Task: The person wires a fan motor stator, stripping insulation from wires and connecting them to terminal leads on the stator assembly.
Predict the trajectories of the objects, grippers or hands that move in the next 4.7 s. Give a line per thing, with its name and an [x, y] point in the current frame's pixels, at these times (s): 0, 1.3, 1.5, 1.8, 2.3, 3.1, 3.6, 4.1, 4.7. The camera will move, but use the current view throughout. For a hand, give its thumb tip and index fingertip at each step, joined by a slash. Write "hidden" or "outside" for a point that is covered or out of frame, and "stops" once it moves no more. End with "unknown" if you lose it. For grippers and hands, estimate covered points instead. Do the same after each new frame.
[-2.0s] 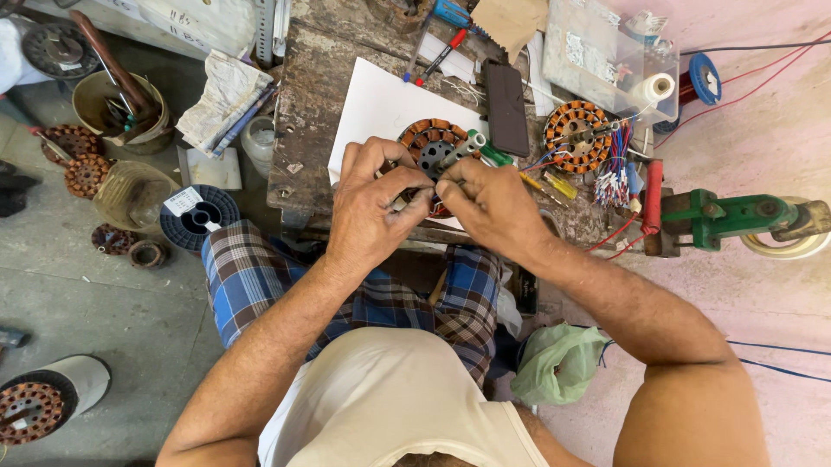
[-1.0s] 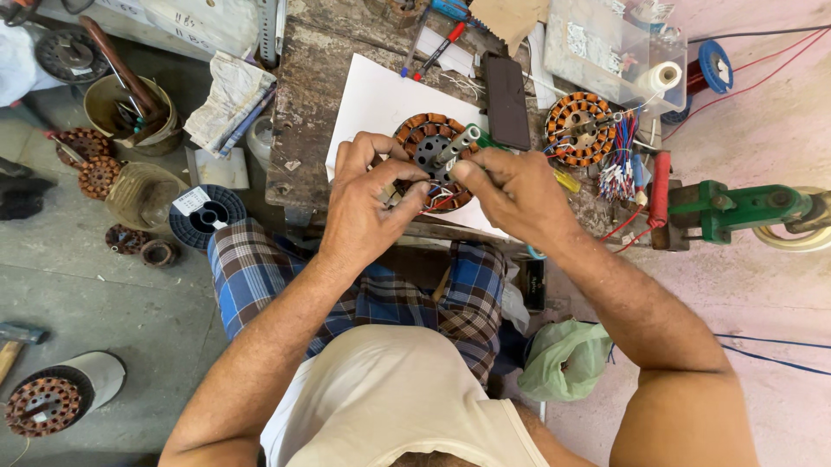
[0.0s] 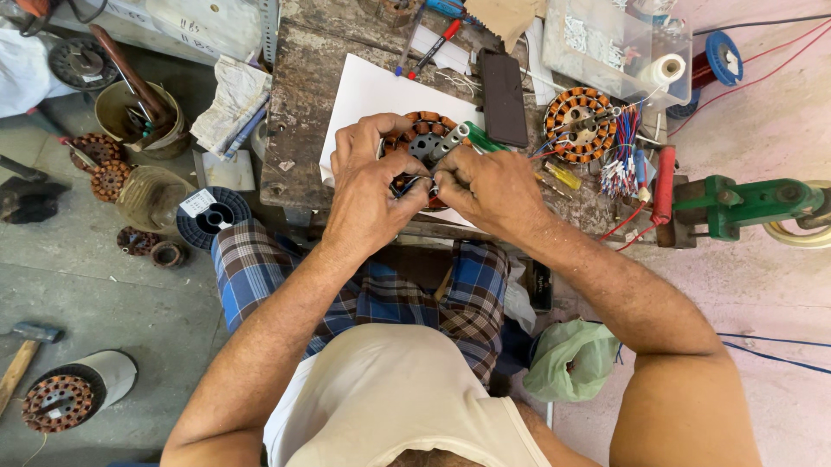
white insulation paper strip: [439, 52] [439, 52] [439, 52] [439, 52] [439, 52] [432, 58] [442, 20] outside hidden
red, blue and black stator lead wires: [421, 188] [431, 181] [436, 181] [432, 178] [449, 191] [411, 199] [406, 214] [415, 205] [416, 212]
left hand: [422, 192]/[419, 182] [438, 177]/[428, 173] [437, 173]/[427, 173] [434, 169]/[429, 169] [452, 195]/[424, 157] [406, 205]/[378, 172] [415, 213]/[386, 172] [416, 221]/[395, 184] [418, 215]/[401, 179]
right hand: [440, 178]/[451, 173] [455, 180]/[457, 168] [465, 182]/[465, 168] [519, 209]/[519, 199] [520, 164]/[524, 151] [450, 79]/[454, 55] [488, 102]/[491, 95] [466, 60]/[462, 53] [441, 68]/[448, 63]

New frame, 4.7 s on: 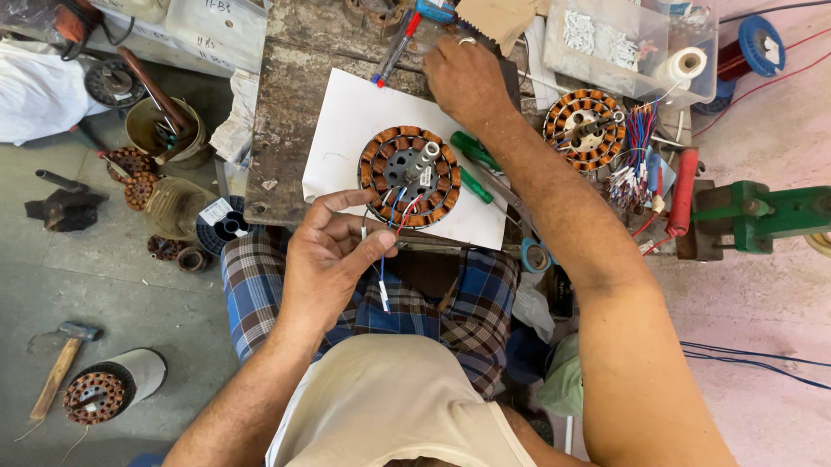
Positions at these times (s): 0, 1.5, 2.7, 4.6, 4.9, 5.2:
white insulation paper strip: hidden hidden hidden hidden [435, 7] [334, 104]
small white insulation paper piece: hidden [445, 233] [396, 211] [389, 211] stops
left hand: [388, 237]/[372, 198] [392, 244]/[376, 214] [387, 239]/[379, 216] [309, 164]/[302, 160] [308, 152]/[306, 147] [325, 122]/[323, 112]
right hand: [431, 70]/[438, 64] [405, 237]/[396, 212] [408, 239]/[410, 221] unknown

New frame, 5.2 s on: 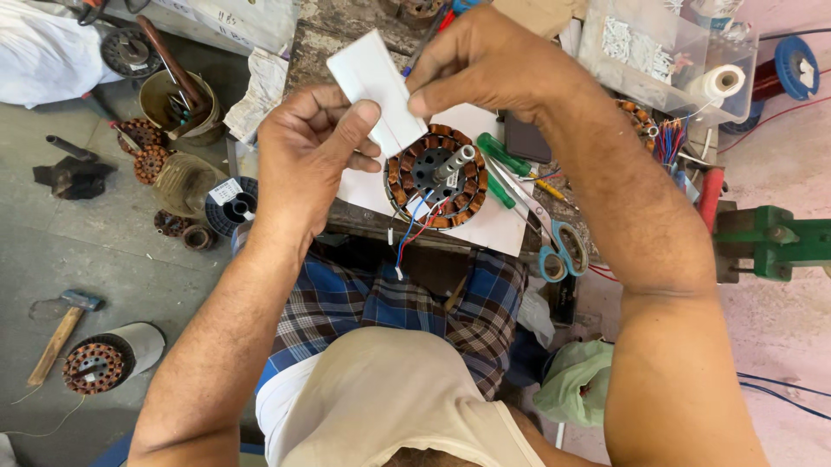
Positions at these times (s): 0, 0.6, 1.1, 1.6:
white insulation paper strip: [377, 92] [388, 160] [388, 161] [400, 158]
left hand: [367, 111]/[364, 100] [386, 163]/[374, 163] [375, 148]/[377, 161] [396, 159]/[384, 146]
right hand: [414, 111]/[406, 97] [424, 115]/[423, 104] [437, 124]/[436, 100] [439, 126]/[438, 103]

